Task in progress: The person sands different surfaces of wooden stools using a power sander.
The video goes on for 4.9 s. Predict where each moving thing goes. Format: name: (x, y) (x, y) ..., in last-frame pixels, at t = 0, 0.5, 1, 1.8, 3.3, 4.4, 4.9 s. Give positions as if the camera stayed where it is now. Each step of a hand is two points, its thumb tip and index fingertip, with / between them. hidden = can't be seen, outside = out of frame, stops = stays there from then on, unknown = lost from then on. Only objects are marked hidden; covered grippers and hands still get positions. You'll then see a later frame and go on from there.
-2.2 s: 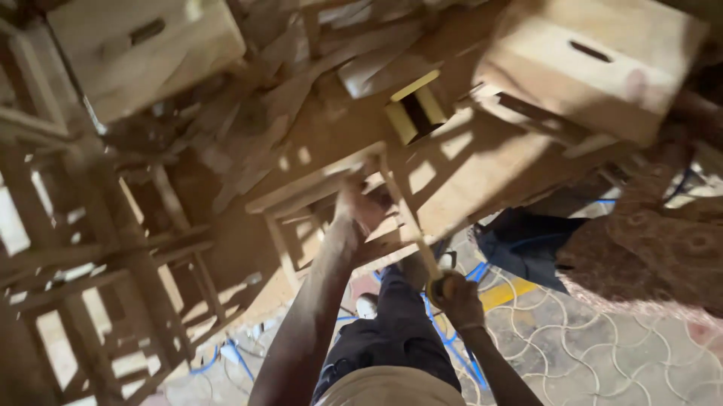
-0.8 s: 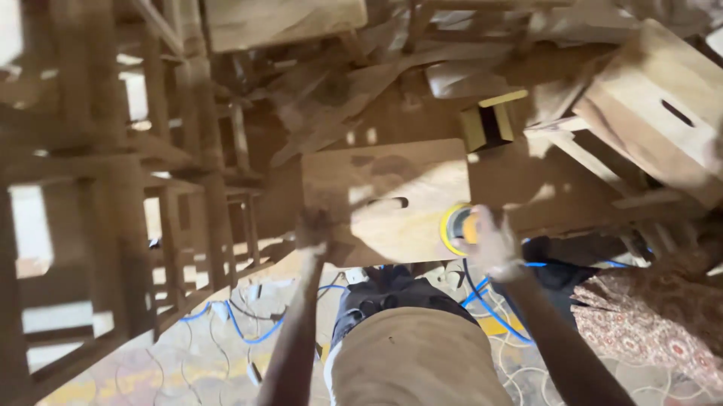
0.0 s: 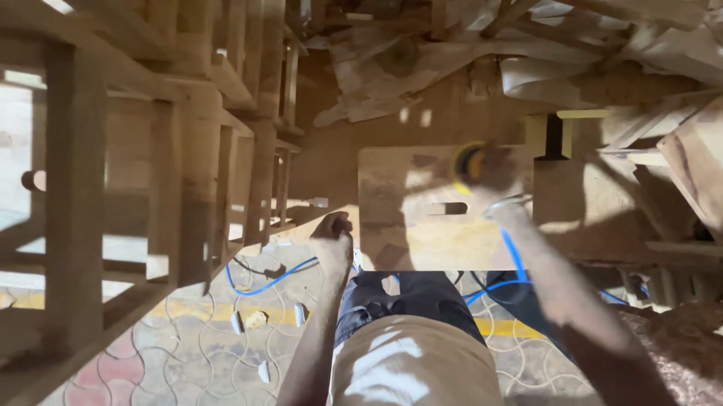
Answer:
yellow and black power sander: (474, 167) (478, 183) (462, 167) (436, 153) (495, 163) (403, 233) (369, 246)
left hand: (341, 227)/(343, 217) (524, 198)/(484, 160) (490, 189)/(486, 167) (454, 169)/(453, 149) (495, 187)/(495, 168) (411, 263)/(387, 228) (376, 271)/(350, 237)
right hand: (457, 173)/(480, 155) (482, 202)/(490, 191) (479, 195)/(476, 185) (453, 196)/(445, 189) (486, 170)/(497, 161) (405, 251)/(390, 229) (372, 254)/(370, 241)

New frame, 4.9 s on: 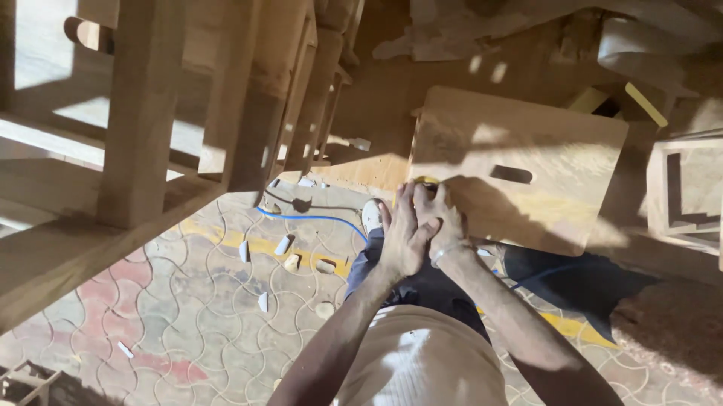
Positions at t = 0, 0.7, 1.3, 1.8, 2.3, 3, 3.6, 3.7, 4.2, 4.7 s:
wooden stool with slotted seat: (512, 171) (512, 171) (512, 171) (512, 171) (512, 171) (506, 180) (500, 177) (503, 178) (496, 179) (496, 178)
yellow and black power sander: (425, 194) (466, 232) (465, 221) (523, 217) (513, 207) (486, 201) (508, 170) (502, 160) (560, 244) (603, 238)
left hand: (435, 218)/(410, 178) (488, 265)/(466, 214) (481, 259)/(461, 212) (545, 252)/(531, 201) (518, 243)/(511, 201) (418, 209)/(409, 197) (388, 206)/(386, 193) (383, 205)/(382, 191) (466, 174)/(443, 143) (471, 173)/(446, 139)
right hand: (421, 206)/(423, 192) (468, 258)/(471, 221) (464, 245)/(465, 213) (515, 232)/(523, 210) (502, 225)/(507, 213) (479, 216)/(494, 189) (482, 171)/(502, 161) (493, 151)/(507, 157) (534, 247)/(583, 231) (584, 235)/(631, 229)

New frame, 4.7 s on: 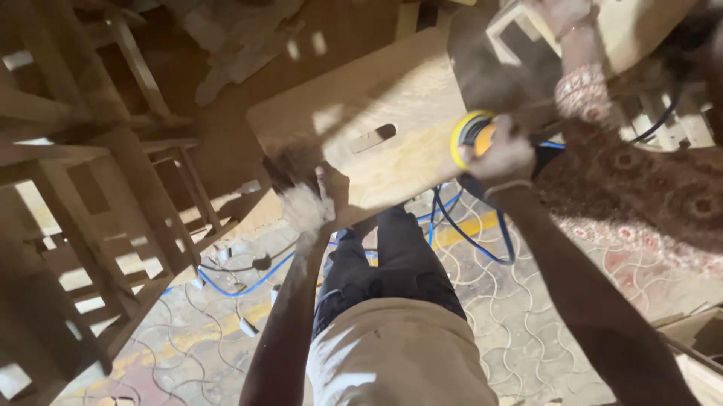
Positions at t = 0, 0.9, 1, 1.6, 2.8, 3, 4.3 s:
wooden stool with slotted seat: (367, 135) (372, 135) (369, 134) (358, 152) (352, 134) (362, 132) (371, 128)
yellow and black power sander: (477, 141) (446, 158) (403, 183) (474, 73) (500, 146) (496, 161) (316, 228)
left hand: (320, 166)/(278, 150) (321, 164)/(282, 148) (325, 161)/(286, 145) (337, 157)/(300, 130) (335, 147)/(294, 118) (338, 132)/(307, 96) (322, 112)/(294, 76)
right hand: (460, 148)/(493, 118) (436, 160)/(464, 130) (398, 184)/(419, 152) (464, 77)/(481, 47) (490, 154)/(501, 126) (477, 173)/(509, 153) (317, 239)/(312, 229)

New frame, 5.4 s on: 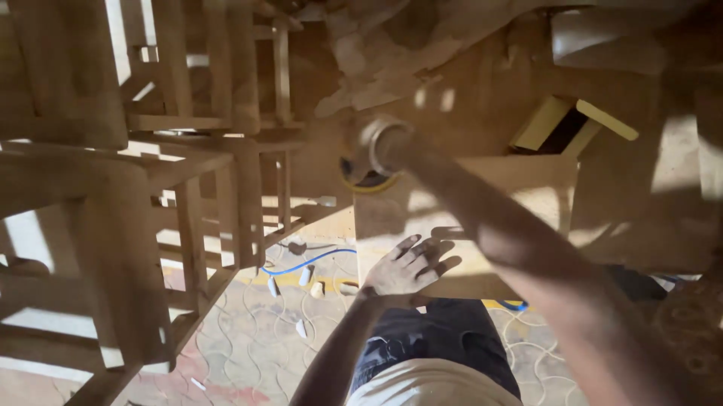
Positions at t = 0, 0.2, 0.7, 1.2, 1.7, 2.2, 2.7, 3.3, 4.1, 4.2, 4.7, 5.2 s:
wooden stool with slotted seat: (463, 228) (449, 224) (449, 229) (446, 228) (424, 235) (441, 230) (436, 227) (446, 231) (435, 236) (428, 243) (451, 245) (444, 244)
yellow and black power sander: (367, 167) (449, 148) (452, 168) (573, 151) (564, 236) (376, 158) (356, 232) (426, 289) (515, 256) (516, 246) hidden hidden
left hand: (424, 301)/(454, 259) (417, 298)/(445, 251) (423, 277)/(440, 255) (418, 297)/(443, 255) (398, 300)/(428, 263) (367, 286)/(333, 264) (363, 268)/(364, 243) (343, 253)/(326, 232) (348, 284)/(342, 270) (342, 310)/(339, 298) (360, 272)/(346, 253) (355, 300)/(341, 262)
right hand: (357, 165)/(365, 128) (431, 163)/(451, 131) (433, 184)/(456, 139) (559, 163)/(573, 128) (548, 252)/(568, 233) (348, 186)/(352, 156) (333, 274)/(326, 252) (413, 336)/(424, 308) (512, 285)/(551, 279) (514, 274)/(555, 265) (549, 232)/(560, 226) (540, 254)/(541, 243)

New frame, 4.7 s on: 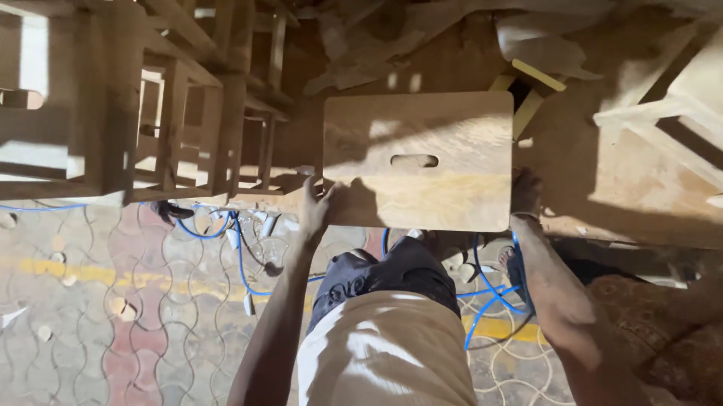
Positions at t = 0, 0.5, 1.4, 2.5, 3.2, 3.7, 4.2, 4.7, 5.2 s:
wooden stool with slotted seat: (416, 160) (396, 141) (480, 8) outside outside outside outside outside outside
left hand: (336, 186)/(325, 177) (323, 162)/(314, 140) (261, 125)/(285, 104) (290, 79)/(290, 70) outside outside outside outside outside
right hand: (509, 170)/(519, 166) (493, 162)/(494, 158) outside/(626, 71) outside outside outside outside outside (451, 157)/(468, 156)

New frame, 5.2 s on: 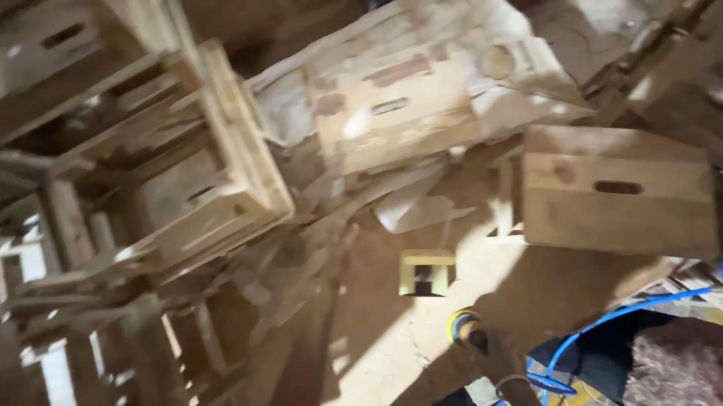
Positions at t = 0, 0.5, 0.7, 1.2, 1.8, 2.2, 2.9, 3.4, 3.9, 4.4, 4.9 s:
yellow and black power sander: (465, 329) (491, 355) (483, 363) (488, 360) (525, 395) outside (525, 333) stops
wooden stool with dark patches on seat: (391, 109) (404, 141) (394, 147) (431, 160) (451, 306) (414, 384) outside (426, 380) (410, 398) outside outside
small yellow cardboard box: (426, 273) (426, 273) (426, 273) (426, 273) (426, 273) (426, 273) (426, 273) (467, 228) (460, 76) (489, 131) (489, 131)
left hand: (364, 229)/(346, 227) (377, 186)/(370, 182) (349, 181)/(350, 177) (384, 207)/(381, 200) (348, 401)/(351, 386) outside/(371, 400) outside outside outside outside outside
right hand: (470, 344)/(483, 329) (474, 343)/(479, 313) (475, 337)/(479, 308) (499, 348)/(499, 321) (514, 387)/(521, 360) outside (514, 341)/(529, 317) (460, 258)/(464, 242) (480, 171)/(491, 146) (491, 327)/(462, 341) (553, 318)/(497, 313)

